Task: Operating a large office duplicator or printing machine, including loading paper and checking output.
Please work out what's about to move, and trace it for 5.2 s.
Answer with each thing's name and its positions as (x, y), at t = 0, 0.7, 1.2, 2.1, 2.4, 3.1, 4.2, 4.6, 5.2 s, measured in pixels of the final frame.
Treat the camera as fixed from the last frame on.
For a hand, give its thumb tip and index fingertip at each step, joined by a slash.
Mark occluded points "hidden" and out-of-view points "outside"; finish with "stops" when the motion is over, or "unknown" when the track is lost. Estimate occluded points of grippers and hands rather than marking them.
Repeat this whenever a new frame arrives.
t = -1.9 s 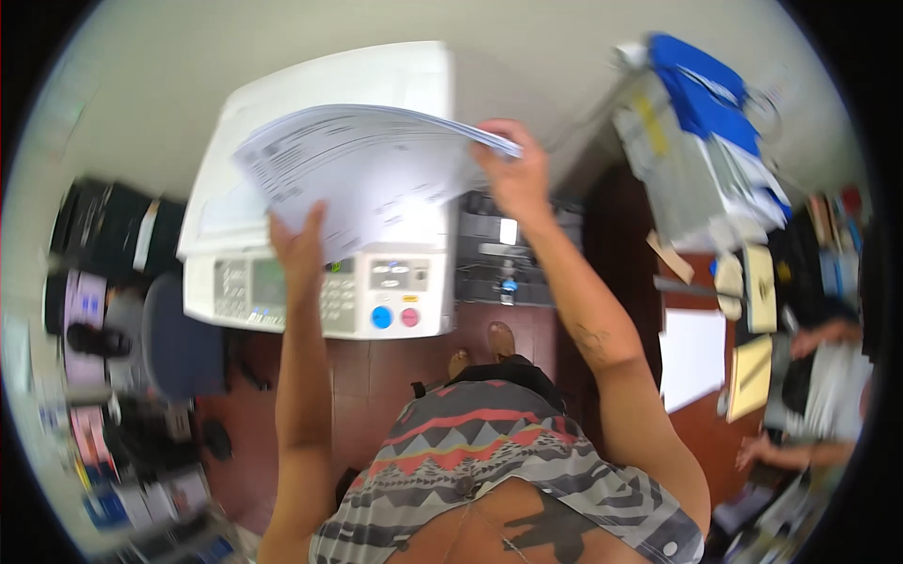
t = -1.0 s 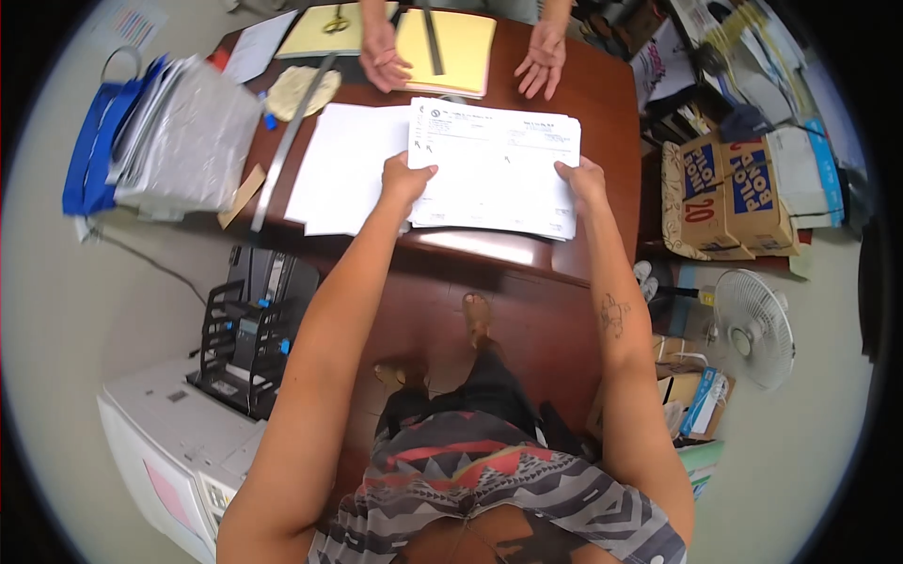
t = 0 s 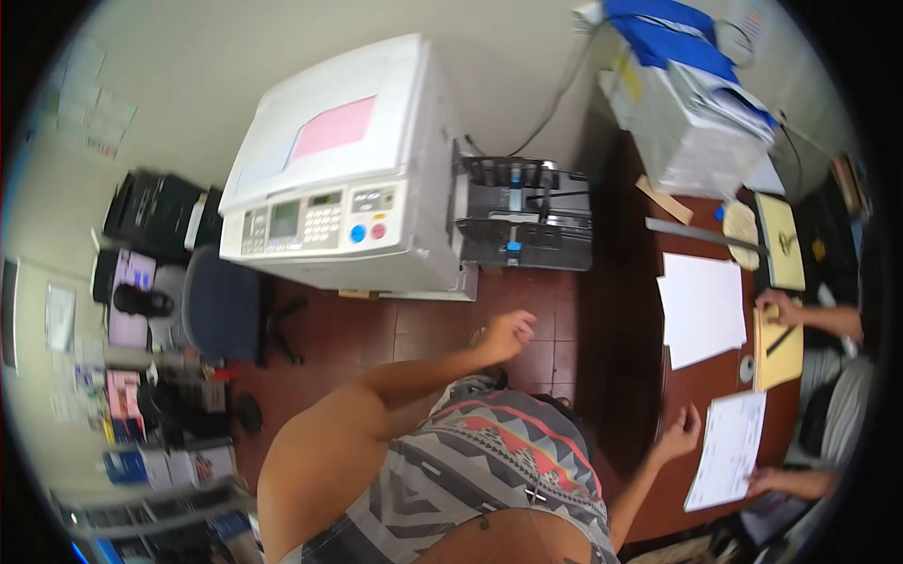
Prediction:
left hand: (527, 335)/(533, 322) (340, 255)/(329, 267) (343, 259)/(329, 268) (335, 262)/(326, 267) (330, 270)/(322, 268) (320, 277)/(319, 276) (313, 275)/(321, 274) stops
right hand: (685, 409)/(691, 404) (346, 267)/(331, 222) (369, 284)/(342, 246) (413, 195)/(425, 145) (410, 202)/(417, 152) (426, 195)/(407, 157) (434, 197)/(403, 155) (436, 199)/(403, 157) (554, 225)/(545, 194)

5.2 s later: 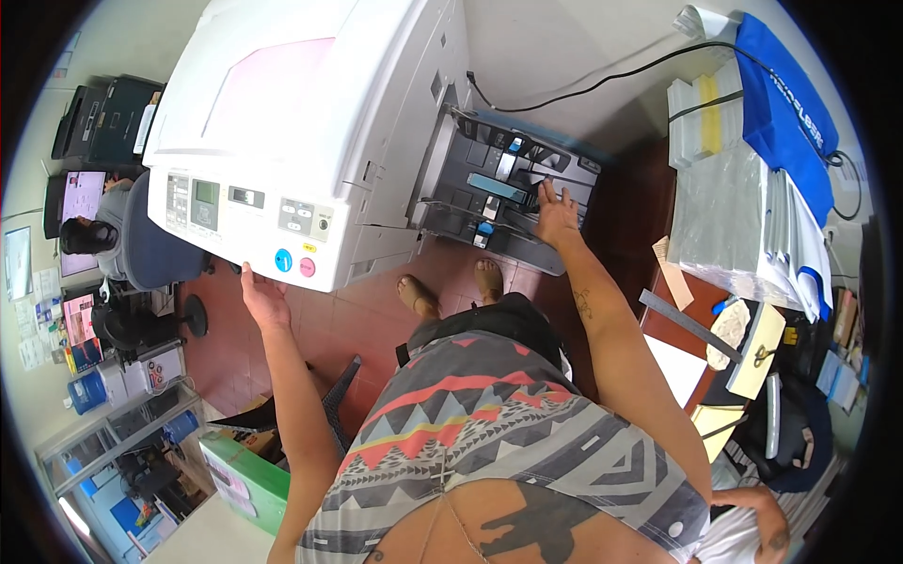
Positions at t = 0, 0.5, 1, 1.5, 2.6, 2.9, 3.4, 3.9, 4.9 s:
black plastic chair: (285, 427) (285, 427) (285, 427) (285, 427) (285, 427) (285, 427) (302, 438) (347, 451) (354, 440)
left hand: (242, 265)/(254, 253) (247, 264)/(256, 251) (243, 265)/(254, 252) (241, 266)/(251, 252) (308, 392)/(283, 400) (277, 433)/(263, 421) (290, 431)/(287, 429) (352, 447)/(349, 447) (352, 372)/(348, 368)
right hand: (540, 223)/(544, 183) (545, 231)/(546, 188) (549, 226)/(546, 188) (547, 226)/(544, 188) (574, 212)/(565, 176) (581, 212)/(574, 175) (586, 210)/(579, 173) (571, 219)/(563, 181) (555, 225)/(554, 185)

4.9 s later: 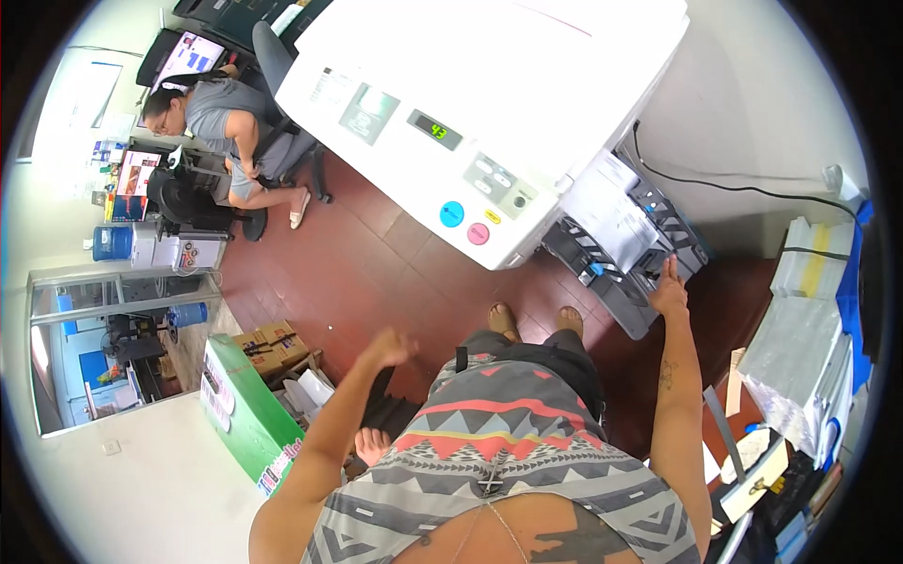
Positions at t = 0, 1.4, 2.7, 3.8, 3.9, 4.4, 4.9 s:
left hand: (415, 346)/(409, 340) (359, 180)/(364, 168) (355, 175)/(368, 169) (365, 176)/(379, 168) (366, 176)/(379, 170) (361, 175)/(375, 167) (359, 173)/(371, 165)

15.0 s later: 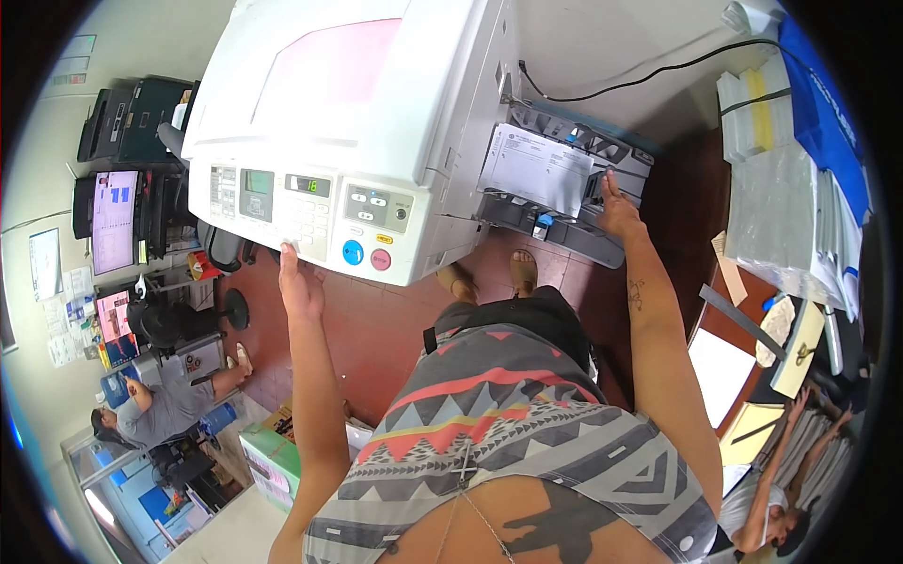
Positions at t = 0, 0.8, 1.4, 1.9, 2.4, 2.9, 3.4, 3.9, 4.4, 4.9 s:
stack of printed white forms: (538, 169) (536, 165) (532, 178) (530, 178) (523, 154) (659, 128) (383, 79) (355, 82) stops
left hand: (286, 244)/(296, 230) (273, 265)/(286, 251) (268, 315)/(283, 299) (262, 313)/(281, 300) (280, 278)/(292, 261) (313, 241)/(308, 231) (317, 230)/(307, 221) (307, 235)/(304, 226) (340, 238)/(309, 237) (423, 280)/(386, 238)
right hand: (603, 219)/(605, 178) (547, 177)/(572, 173) (571, 179)/(577, 178) (571, 183)/(578, 180) (567, 177)/(559, 163) (798, 77)/(787, 53) (459, 3)/outside (416, 62)/(416, 34) (408, 69)/(410, 50) (410, 64)/(412, 33)

